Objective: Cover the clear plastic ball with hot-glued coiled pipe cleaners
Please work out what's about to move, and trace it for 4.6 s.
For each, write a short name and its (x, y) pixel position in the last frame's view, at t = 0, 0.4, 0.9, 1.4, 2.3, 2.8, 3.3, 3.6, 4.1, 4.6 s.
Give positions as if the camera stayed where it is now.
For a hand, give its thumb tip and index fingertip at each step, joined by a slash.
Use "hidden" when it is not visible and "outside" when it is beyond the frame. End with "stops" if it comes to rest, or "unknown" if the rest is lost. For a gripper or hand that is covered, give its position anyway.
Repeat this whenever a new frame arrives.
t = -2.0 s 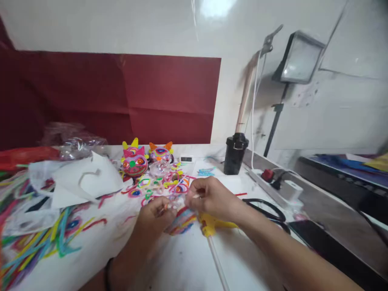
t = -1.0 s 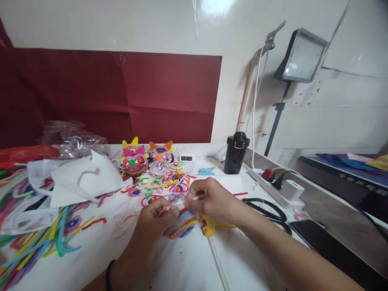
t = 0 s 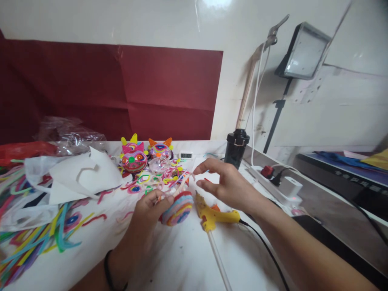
plastic ball with rainbow pipe cleaner coils: (176, 206) (167, 198) (162, 194) (161, 199) (159, 209) stops
yellow hot glue gun: (210, 217) (206, 215) (199, 211) (198, 186) (189, 187) (189, 188) (190, 187) (191, 185) (192, 186) (189, 188)
pale pink pipe cleaner: (182, 185) (171, 179) (162, 174) (163, 178) (163, 185) stops
left hand: (176, 195)/(169, 202) (167, 189)/(162, 196) (161, 183)/(158, 188) unknown
right hand: (201, 182)/(195, 177) (211, 222)/(202, 208) (209, 220)/(197, 204) (205, 194)/(201, 180) (200, 192)/(195, 178) (199, 193)/(197, 180) (199, 193)/(198, 180) (201, 191)/(197, 179) (201, 190)/(197, 179) (198, 194)/(196, 181)

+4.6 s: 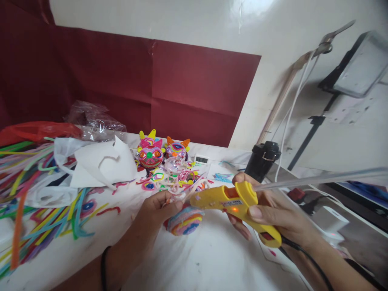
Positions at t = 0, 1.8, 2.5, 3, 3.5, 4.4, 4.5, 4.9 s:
plastic ball with rainbow pipe cleaner coils: (184, 216) hidden (185, 215) (185, 214) (184, 212) (184, 208) stops
yellow hot glue gun: (234, 201) (245, 197) (239, 203) (242, 202) (246, 198) (250, 195) (250, 195) (259, 196)
pale pink pipe cleaner: (190, 190) hidden (192, 191) (192, 190) (190, 189) (188, 180) stops
right hand: (249, 213)/(236, 193) (259, 209)/(248, 187) (255, 218)/(247, 191) (259, 215)/(247, 189) (265, 213)/(252, 188) (271, 211)/(255, 184) (270, 211)/(254, 183) (277, 213)/(256, 186)

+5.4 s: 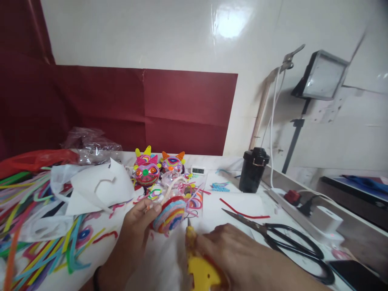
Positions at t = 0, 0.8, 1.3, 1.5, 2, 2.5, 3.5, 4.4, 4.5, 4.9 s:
plastic ball with rainbow pipe cleaner coils: (169, 213) (180, 226) (182, 227) (181, 225) (183, 226) (183, 226) (186, 238) (188, 234) (188, 231) (185, 237)
yellow hot glue gun: (201, 269) (201, 288) stops
pale pink pipe cleaner: (169, 191) (189, 214) (194, 212) (194, 211) (190, 210) (190, 210) (191, 220) (191, 219) (191, 218) (192, 228)
left hand: (165, 204)/(159, 212) (179, 222)/(169, 229) (178, 222)/(169, 231) (178, 222)/(170, 227) (178, 221)/(169, 221) (176, 220)/(169, 218) (173, 224)/(176, 222) (171, 212)/(177, 213) (173, 214)/(179, 212) (189, 238)/(185, 244)
right hand: outside/(201, 265) (193, 213)/(193, 216) (197, 216)/(198, 216) (193, 217)/(199, 216) (197, 211)/(199, 210) (195, 213)/(204, 208) (203, 226)/(202, 220) (201, 224)/(204, 220) (197, 228)/(202, 221) (182, 250)/(192, 238)

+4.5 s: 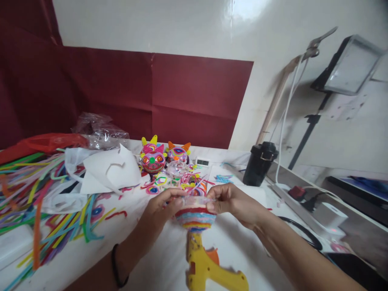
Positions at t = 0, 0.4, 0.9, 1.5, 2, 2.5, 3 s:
plastic ball with rainbow pipe cleaner coils: (195, 214) (192, 219) (192, 218) (190, 218) stops
pale pink pipe cleaner: (198, 203) (198, 212) (197, 206) (194, 204) (193, 205) (193, 202) (193, 200)
left hand: (181, 198)/(186, 197) (195, 220)/(191, 225) (192, 210)/(185, 218) (189, 209)/(177, 216) (193, 210)/(187, 211) (192, 208)/(185, 214) (188, 204)/(183, 210)
right hand: (205, 212)/(208, 206) (189, 229)/(198, 221) (196, 214)/(200, 205) (192, 209)/(195, 202) (194, 211)/(198, 202) (196, 206)/(193, 198) (203, 197)/(200, 197)

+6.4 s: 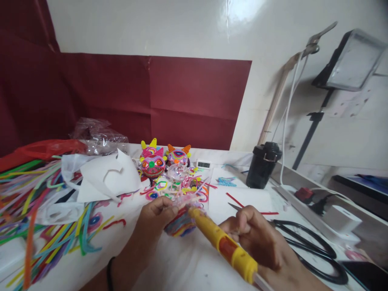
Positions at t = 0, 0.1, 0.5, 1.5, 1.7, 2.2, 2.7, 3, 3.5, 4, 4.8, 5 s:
yellow hot glue gun: (227, 247) (227, 247) (231, 241) (234, 239) (233, 237) (233, 233) (231, 237) (231, 236) (232, 232) (232, 232) (235, 223) (236, 223)
right hand: (243, 263)/(243, 236) (243, 262)/(243, 235) (239, 255)/(244, 232) (279, 260)/(248, 227) (277, 249)/(250, 227) (261, 251)/(251, 225) (255, 258)/(251, 229) (255, 257)/(254, 229) (269, 253)/(254, 225) (277, 247)/(255, 225) (264, 237)/(257, 218) (263, 238)/(257, 218)

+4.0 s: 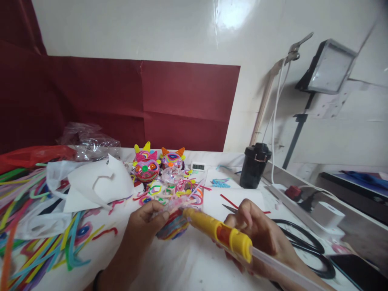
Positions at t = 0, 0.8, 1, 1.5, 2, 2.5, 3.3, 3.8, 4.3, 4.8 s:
yellow hot glue gun: (223, 235) (226, 226) (227, 226) (228, 226) (229, 227) (229, 225) (230, 227) (224, 236) (225, 236) (224, 239)
right hand: (265, 249)/(246, 227) (253, 239)/(248, 219) (252, 241)/(248, 220) (249, 236)/(249, 218) (248, 240)/(248, 217) (247, 228)/(250, 215) (245, 232)/(250, 218) (254, 258)/(249, 226) (253, 257)/(250, 227) (244, 257)/(250, 230)

